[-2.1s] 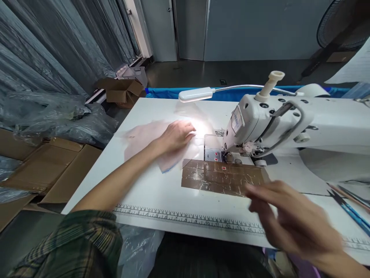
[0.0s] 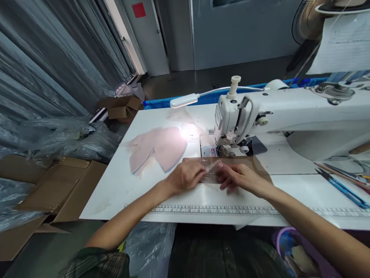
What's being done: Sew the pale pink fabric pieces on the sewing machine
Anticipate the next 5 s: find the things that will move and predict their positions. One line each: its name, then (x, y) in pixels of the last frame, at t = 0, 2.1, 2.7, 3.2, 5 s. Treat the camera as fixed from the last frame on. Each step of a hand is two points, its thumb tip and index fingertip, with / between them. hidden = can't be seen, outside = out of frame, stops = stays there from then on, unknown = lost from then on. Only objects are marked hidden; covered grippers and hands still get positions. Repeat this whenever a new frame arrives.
sheer pale pink fabric piece: (215, 178) (215, 180) (217, 179) (210, 169) (215, 171)
left hand: (206, 175)/(205, 176) (211, 155)/(220, 153) (207, 156)/(204, 160) (196, 147)/(192, 148) (201, 154)/(201, 149)
right hand: (216, 167)/(217, 180) (223, 164)/(208, 166) (231, 170)/(223, 169) (223, 150)/(224, 158) unknown

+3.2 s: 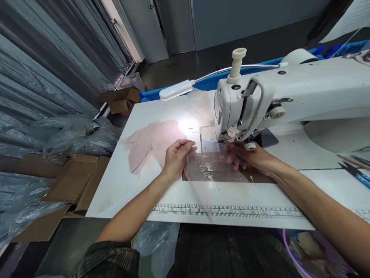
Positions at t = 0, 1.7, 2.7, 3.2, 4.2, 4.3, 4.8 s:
left hand: (194, 144)/(190, 145) (201, 151)/(200, 146) (203, 158)/(197, 144) (202, 159)/(196, 146) stops

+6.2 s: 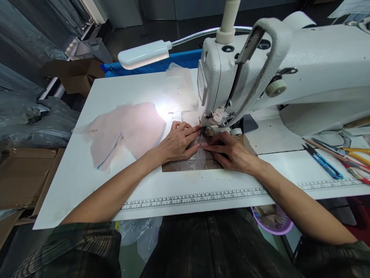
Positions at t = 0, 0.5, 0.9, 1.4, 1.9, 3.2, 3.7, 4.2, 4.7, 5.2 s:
sheer pale pink fabric piece: (198, 145) (198, 142) (198, 138) (198, 138) (198, 136) (199, 140) (200, 140) (200, 142) (197, 134) (195, 130)
left hand: (199, 146)/(203, 135) (201, 146)/(201, 135) (201, 151)/(202, 148) (199, 152)/(201, 144) (200, 145)/(201, 138) (198, 155)/(201, 154) (200, 161)/(201, 162) (199, 163)/(199, 163) (201, 171)/(198, 165) (200, 168)/(202, 155)
right hand: (214, 154)/(203, 150) (214, 154)/(203, 150) (214, 153)/(203, 149) (214, 153)/(202, 146) (214, 151)/(202, 142) (219, 143)/(208, 137) (217, 147)/(205, 142) (216, 149)/(204, 146) (215, 151)/(204, 147) (213, 148)/(203, 141)

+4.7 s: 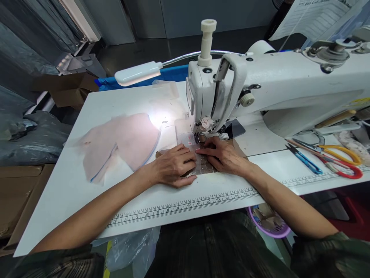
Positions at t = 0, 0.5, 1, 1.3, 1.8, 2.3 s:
sheer pale pink fabric piece: (191, 141) (188, 137) (187, 134) (187, 132) (186, 127) (184, 125)
left hand: (196, 176)/(193, 170) (195, 173)/(196, 160) (195, 168)/(197, 154) (195, 167)/(197, 149) (193, 163)/(196, 145) (193, 162)/(193, 145)
right hand: (208, 156)/(197, 153) (206, 153)/(196, 147) (207, 154)/(197, 148) (207, 154)/(196, 147) (211, 149)/(200, 141) (215, 136)/(212, 144)

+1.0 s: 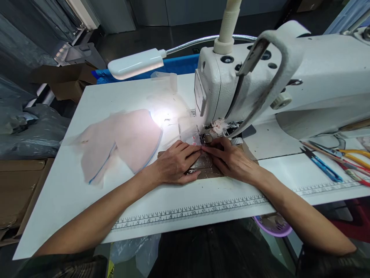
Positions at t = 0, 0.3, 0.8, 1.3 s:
sheer pale pink fabric piece: (193, 134) (192, 132) (191, 126) (189, 124)
left hand: (200, 173)/(202, 156) (200, 170)/(202, 151) (198, 167)/(201, 146) (199, 165)/(198, 146)
right hand: (214, 157)/(202, 150) (213, 157)/(202, 149) (218, 152)/(206, 142) (223, 138)/(219, 145)

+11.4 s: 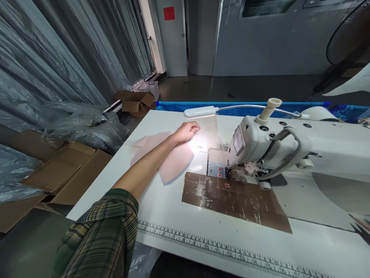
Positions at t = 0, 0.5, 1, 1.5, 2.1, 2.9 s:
sheer pale pink fabric piece: (148, 147) (148, 147) (148, 147) (145, 158) (193, 191) (221, 194)
left hand: (197, 130)/(199, 131) (161, 135)/(163, 133) (147, 143)/(149, 142) (151, 146)/(154, 147) (192, 188)/(193, 194) (216, 180)/(210, 180)

